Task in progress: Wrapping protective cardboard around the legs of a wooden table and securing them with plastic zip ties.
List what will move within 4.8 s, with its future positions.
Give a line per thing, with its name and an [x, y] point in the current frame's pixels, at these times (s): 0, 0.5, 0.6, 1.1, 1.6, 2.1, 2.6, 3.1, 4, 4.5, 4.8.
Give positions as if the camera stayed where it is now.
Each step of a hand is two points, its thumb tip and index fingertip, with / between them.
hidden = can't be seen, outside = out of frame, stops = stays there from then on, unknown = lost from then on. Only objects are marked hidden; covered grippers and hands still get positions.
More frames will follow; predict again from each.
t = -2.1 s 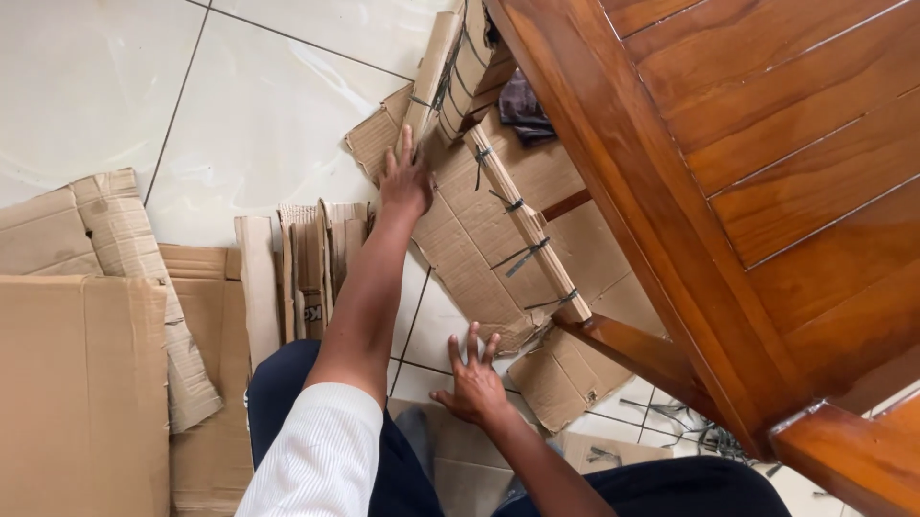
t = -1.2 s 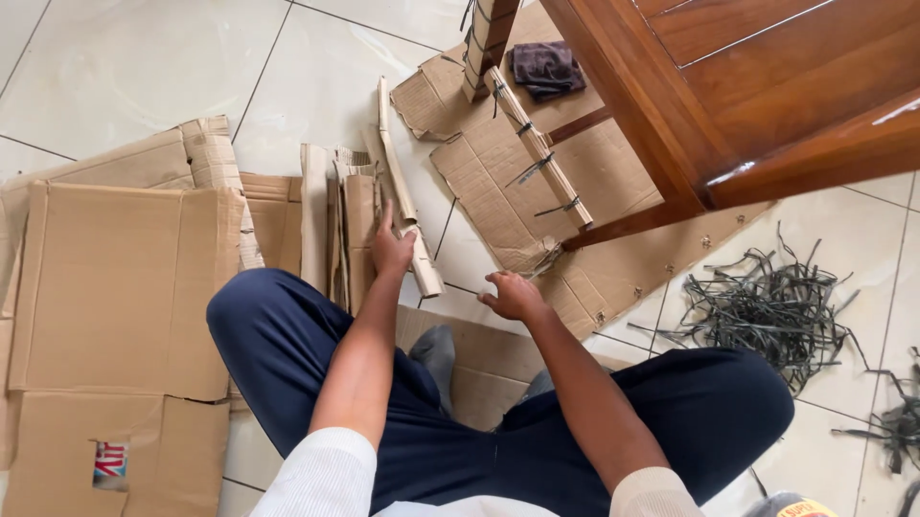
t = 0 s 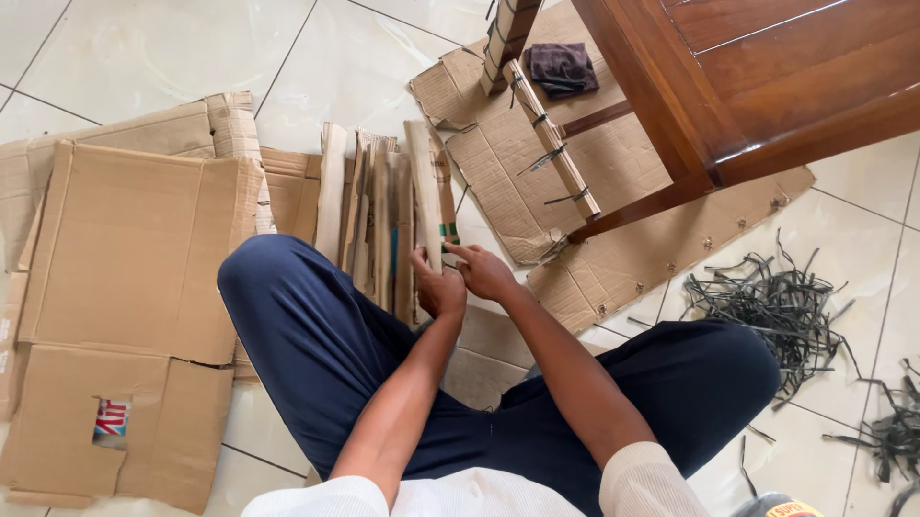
plain pale curled cardboard strip: [425, 194] [392, 189] [395, 180] [519, 173] [612, 223] [643, 223] [636, 227] [647, 221] [667, 219] [679, 226] [672, 222]
brown cardboard strip with green print: [446, 213] [449, 201] [443, 210] [466, 189] stops
left hand: [442, 268]/[424, 250] [440, 255]/[408, 240] [441, 247]/[404, 227] [511, 252]/[494, 217] [589, 239]/[594, 225] [635, 223]/[635, 208] [632, 218]/[626, 204] [636, 225]/[649, 186] [700, 228]/[688, 182] [697, 238]/[679, 193] [689, 233]/[675, 192]
right hand: [459, 263]/[446, 244] [473, 254]/[470, 246] [467, 284]/[461, 277] [511, 219]/[509, 205] [591, 268]/[599, 243] [643, 250]/[659, 249] [659, 236]/[675, 227] [656, 229]/[679, 203] [669, 232]/[698, 202] [685, 236]/[702, 234] [679, 234]/[690, 227]

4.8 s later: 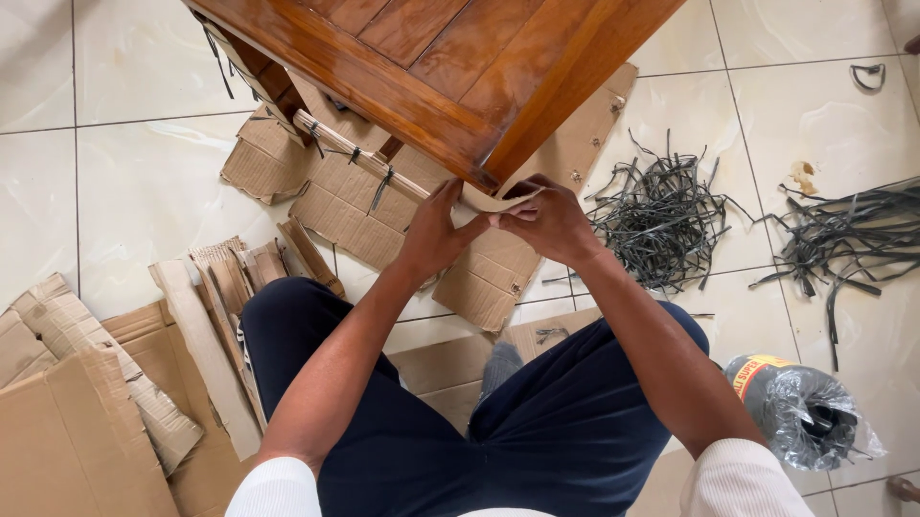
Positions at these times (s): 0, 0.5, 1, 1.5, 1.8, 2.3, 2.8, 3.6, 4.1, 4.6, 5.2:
plain pale curled cardboard strip: [492, 204] [485, 202] [483, 202] [480, 202] [480, 202] [477, 203] [475, 227] [473, 213] stops
black plastic tie: hidden hidden hidden hidden hidden hidden hidden hidden [567, 268] [589, 262] [567, 243]
left hand: [497, 219]/[471, 182] [493, 211]/[470, 169] [495, 209]/[477, 177] [495, 209]/[476, 180] [500, 216]/[463, 176] [493, 222]/[448, 171] [482, 273]/[450, 258] [524, 277]/[514, 259] [514, 290]/[508, 270] stops
right hand: [492, 220]/[503, 206] [486, 218]/[498, 177] [478, 223]/[488, 176] [479, 226]/[488, 179] [476, 228]/[482, 191] [478, 232]/[487, 191] [484, 249]/[509, 209] [526, 265]/[539, 257] [569, 266]/[581, 265] [596, 243]/[606, 235] [573, 254]/[572, 258]

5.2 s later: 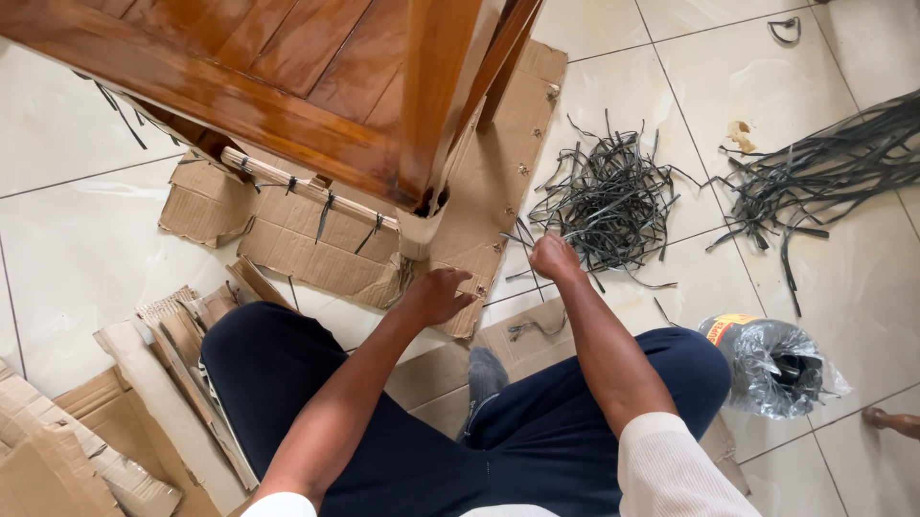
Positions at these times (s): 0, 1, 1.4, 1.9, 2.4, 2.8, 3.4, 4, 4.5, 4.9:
black plastic tie: [528, 241] [519, 246] [496, 277] [462, 284] [444, 269] [437, 264] [468, 231] [469, 216] [491, 171] [439, 221]
left hand: [473, 298]/[467, 276] [457, 302]/[453, 280] [455, 303]/[451, 281] [449, 294]/[457, 270] [430, 268]/[425, 274] [396, 260]/[390, 267] [410, 255]/[388, 222] [433, 241]/[394, 202] [429, 235]/[407, 215] [428, 237]/[405, 215]
right hand: [535, 252]/[535, 255] [521, 270]/[518, 264] [504, 284]/[501, 281] [471, 290]/[475, 286] [456, 273]/[464, 274] [461, 266]/[466, 272] [509, 230]/[515, 238] [508, 220]/[507, 226] [522, 206]/[519, 208] [433, 229]/[438, 206]

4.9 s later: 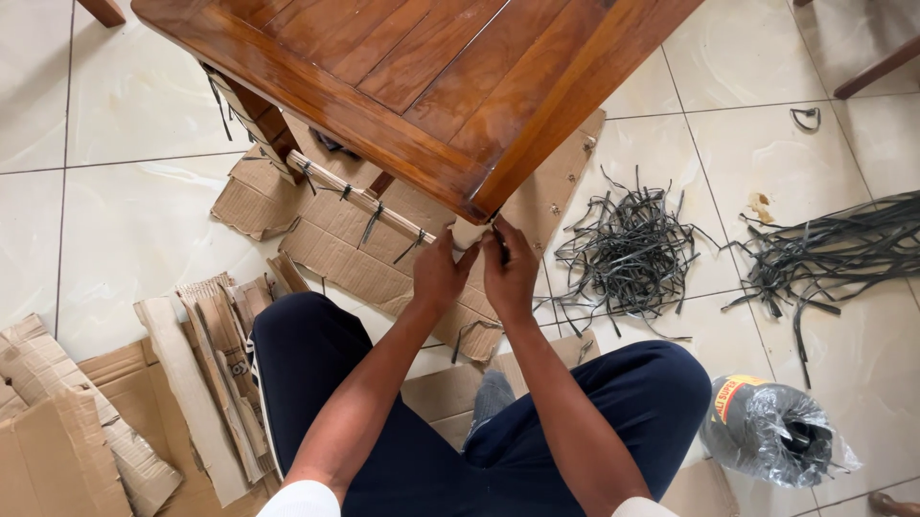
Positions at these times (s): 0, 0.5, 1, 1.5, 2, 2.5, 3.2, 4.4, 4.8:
black plastic tie: [492, 230] [452, 222] [441, 226] [443, 227] [445, 231] [446, 237] [467, 243] [462, 242] [462, 250]
left hand: [477, 244]/[458, 222] [473, 252]/[456, 218] [443, 230]/[448, 210] [447, 223]/[450, 218] [438, 231]/[445, 231] [446, 247]/[444, 251] [462, 250]/[459, 251] [457, 254]/[459, 253] [455, 255]/[459, 258]
right hand: [488, 236]/[494, 215] [454, 231]/[474, 206] [455, 235]/[471, 210] [457, 233]/[470, 208] [452, 232]/[471, 206] [454, 238]/[475, 222] [479, 250]/[480, 238] [468, 241]/[473, 247] [469, 264]/[468, 262]

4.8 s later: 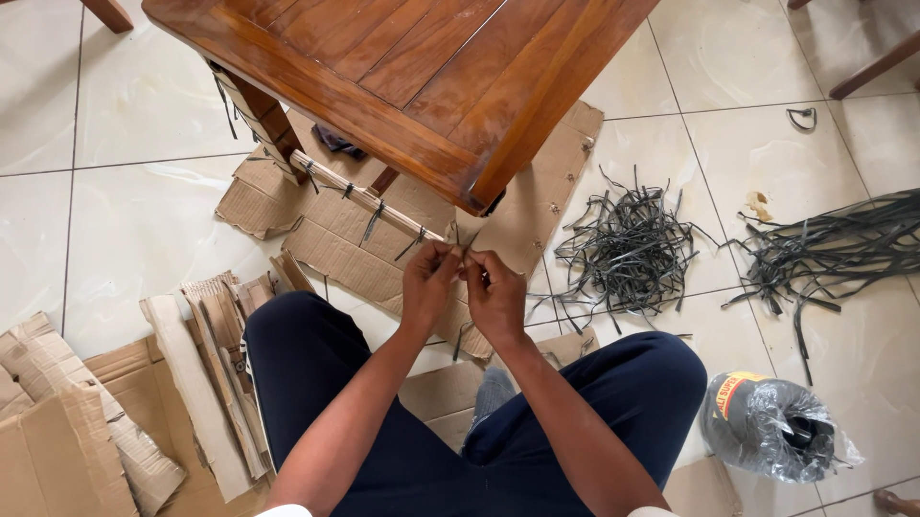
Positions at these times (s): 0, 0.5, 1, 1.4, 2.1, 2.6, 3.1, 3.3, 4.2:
right hand: [470, 258]/[468, 257] [462, 279]/[460, 274] [457, 241]/[463, 239] [462, 240]/[464, 248] [470, 250]/[477, 268] [468, 268]/[480, 282] [466, 292]/[473, 298] [468, 300]/[477, 306] [476, 254]/[474, 255]

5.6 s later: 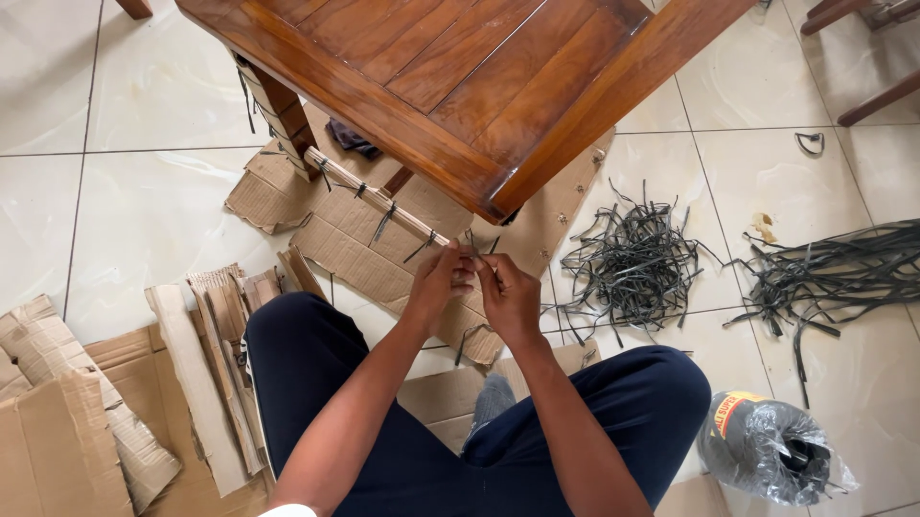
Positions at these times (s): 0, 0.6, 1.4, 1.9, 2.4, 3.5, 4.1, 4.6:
left hand: [455, 242]/[471, 255] [467, 246]/[473, 255] [464, 271]/[460, 266] [456, 249]/[461, 255] [426, 224]/[432, 231] [460, 243]/[461, 253] [466, 242]/[472, 242] [470, 253]/[478, 238]
right hand: [477, 261]/[480, 261] [485, 256]/[485, 258] [479, 261]/[484, 263] [479, 261]/[482, 262] [501, 250]/[500, 246] [499, 250]/[491, 246] [477, 257]/[477, 250] [483, 252]/[487, 248]

